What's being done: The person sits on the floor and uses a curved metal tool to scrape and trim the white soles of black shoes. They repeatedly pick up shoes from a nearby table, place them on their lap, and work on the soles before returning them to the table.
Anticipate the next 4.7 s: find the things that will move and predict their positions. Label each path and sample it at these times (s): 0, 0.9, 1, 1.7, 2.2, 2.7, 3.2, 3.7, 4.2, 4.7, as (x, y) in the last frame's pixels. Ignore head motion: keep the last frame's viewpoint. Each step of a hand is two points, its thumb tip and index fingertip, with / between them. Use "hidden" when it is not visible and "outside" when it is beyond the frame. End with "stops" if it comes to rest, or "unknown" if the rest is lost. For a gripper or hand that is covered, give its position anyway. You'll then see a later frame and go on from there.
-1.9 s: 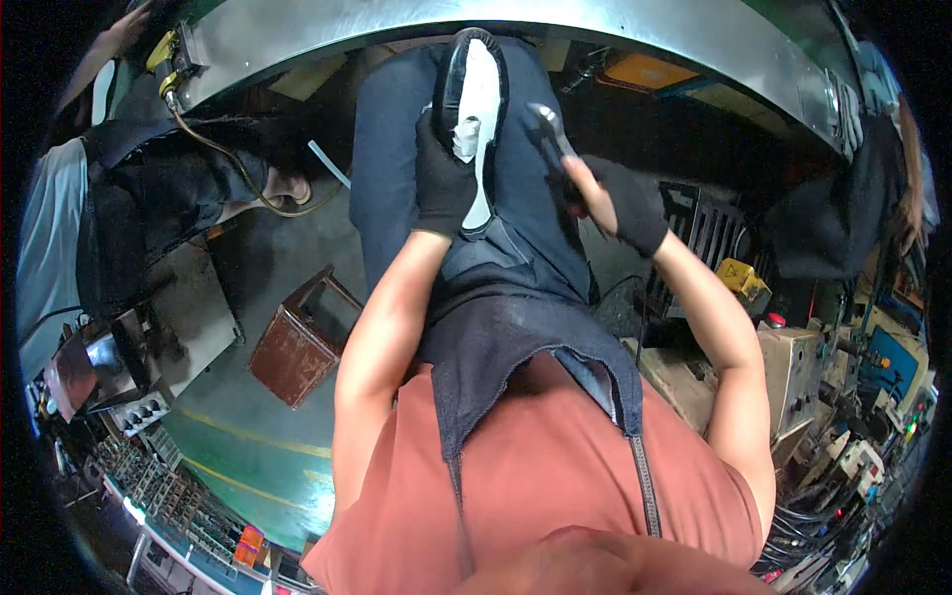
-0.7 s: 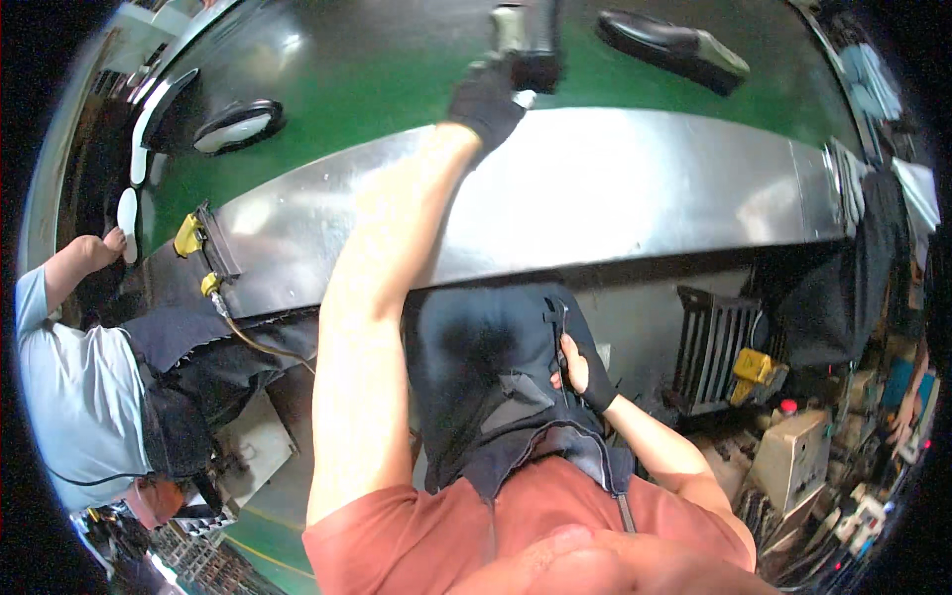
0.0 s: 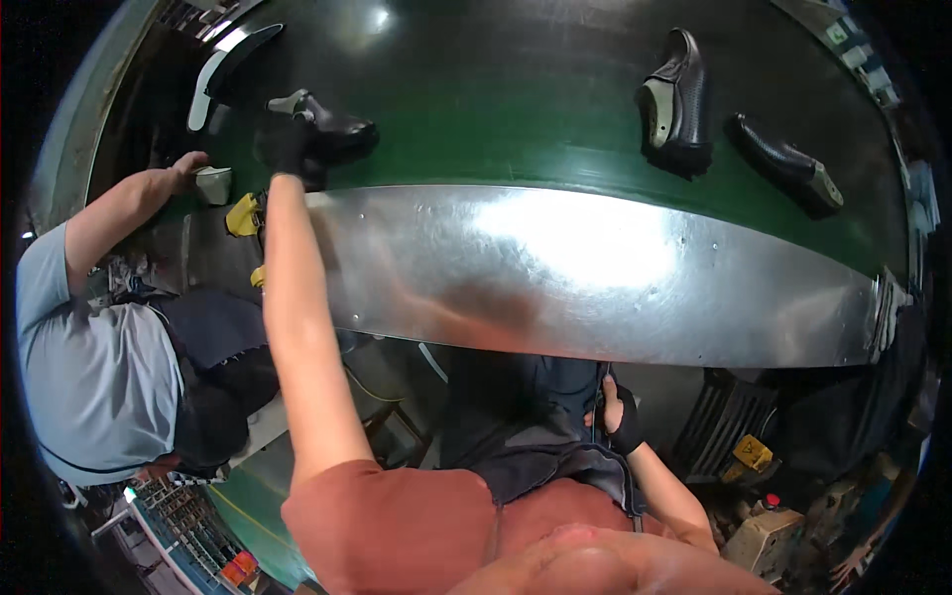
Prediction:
metal lasting pliers: (601, 396) (602, 396) (604, 395) (617, 447) (561, 449) (527, 469) (569, 527) (563, 520) (585, 447) (597, 425)
black shoe with white sole: (324, 131) (393, 44) (399, 66) (552, 548) (553, 492) (519, 539) (528, 531) (534, 539) (557, 455) (558, 479)
left hand: (331, 100)/(318, 92) (400, 62)/(396, 59) (403, 120)/(403, 110) (578, 498)/(587, 472) (539, 387)/(575, 388) (503, 481)/(531, 460) (533, 533)/(542, 493) (542, 504)/(552, 485) (544, 403)/(534, 376) (552, 444)/(547, 408)
right hand: (612, 374)/(595, 402) (612, 379)/(593, 403) (611, 384)/(590, 404) (614, 476)/(598, 471) (575, 455)/(540, 458) (534, 495)/(527, 479) (560, 539)/(571, 512) (558, 528)/(563, 503) (593, 452)/(579, 462) (601, 441)/(618, 434)

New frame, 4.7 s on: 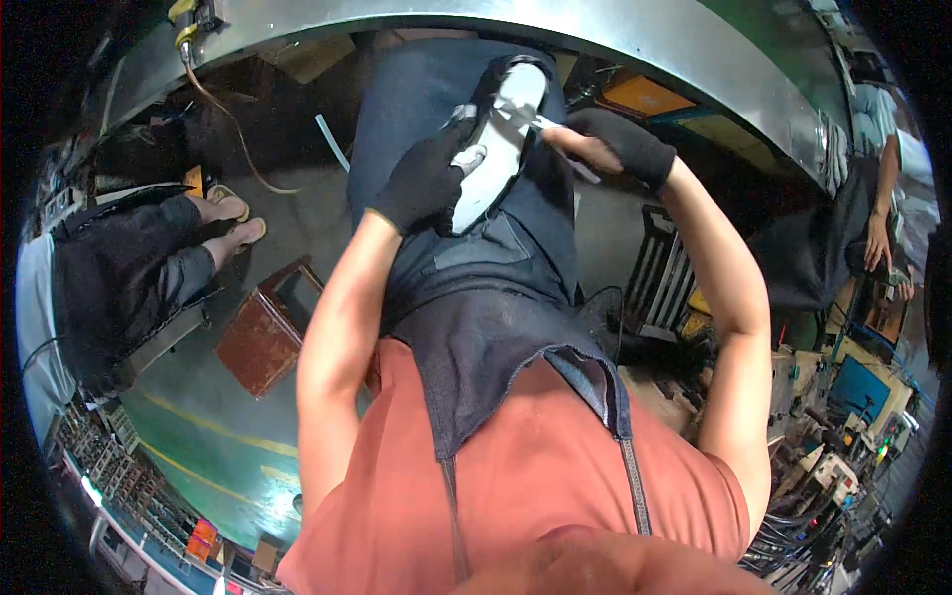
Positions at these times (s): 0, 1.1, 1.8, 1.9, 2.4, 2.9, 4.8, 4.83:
metal lasting pliers: (535, 123) (547, 188) (573, 197) (582, 188) (516, 207) (520, 175) (538, 210) (535, 204)
black shoe with white sole: (497, 144) (509, 150) (430, 195) (436, 163) (507, 167) (484, 133) (498, 35) (506, 1)
left hand: (482, 155)/(470, 116) (492, 194)/(467, 178) (417, 188)/(390, 122) (432, 127)/(399, 78) (508, 233)/(458, 172) (473, 171)/(446, 135) (529, 4)/outside outside
right hand: (546, 134)/(565, 148) (560, 204)/(569, 227) (584, 219)/(576, 235) (594, 212)/(579, 240) (539, 217)/(566, 220) (544, 187)/(570, 187) (556, 214)/(525, 246) (548, 207)/(521, 240)

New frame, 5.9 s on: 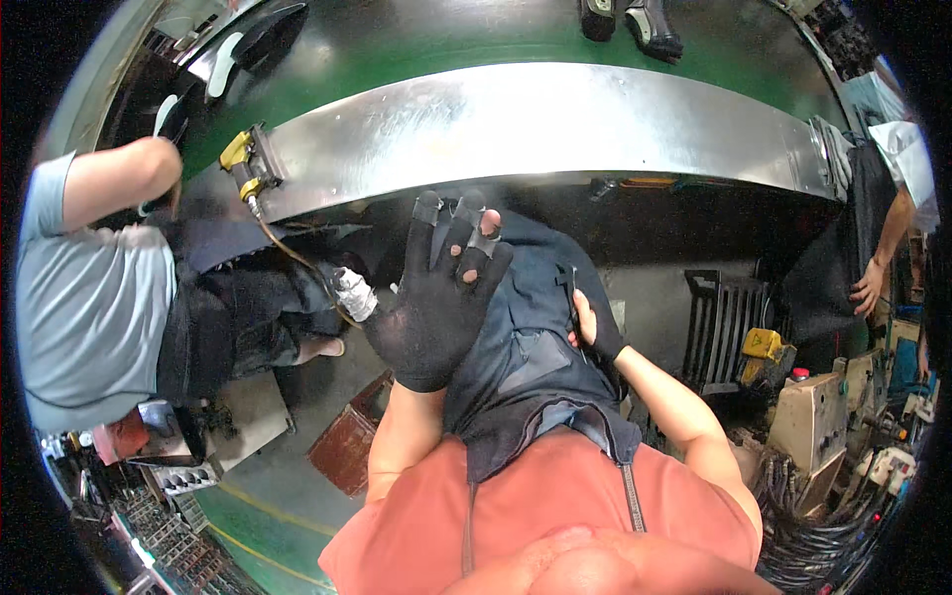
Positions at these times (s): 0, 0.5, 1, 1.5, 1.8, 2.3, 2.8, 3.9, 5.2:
metal lasting pliers: (574, 300) (574, 288) (572, 287) (580, 276) (576, 273) (563, 255) (566, 250) (545, 280) (556, 408)
black shoe with white sole: hidden (338, 42) (338, 42) (338, 42) (338, 42) (334, 49) (346, 25) (510, 321) (508, 317)
left hand: (350, 266)/(434, 197) (321, 378)/(393, 264) (343, 309)/(410, 225) (387, 214)/(441, 164) (471, 162)/(465, 138) (375, 72)/(381, 53) (371, 53)/(341, 32) (531, 348)/(476, 268) (476, 304)/(506, 282)
right hand: (578, 289)/(569, 319) (578, 275)/(574, 307) (574, 277)/(570, 291) (582, 265)/(579, 299) (578, 264)/(578, 305) (566, 244)/(564, 274) (567, 239)/(565, 274) (565, 310)/(561, 324) (556, 410)/(556, 387)

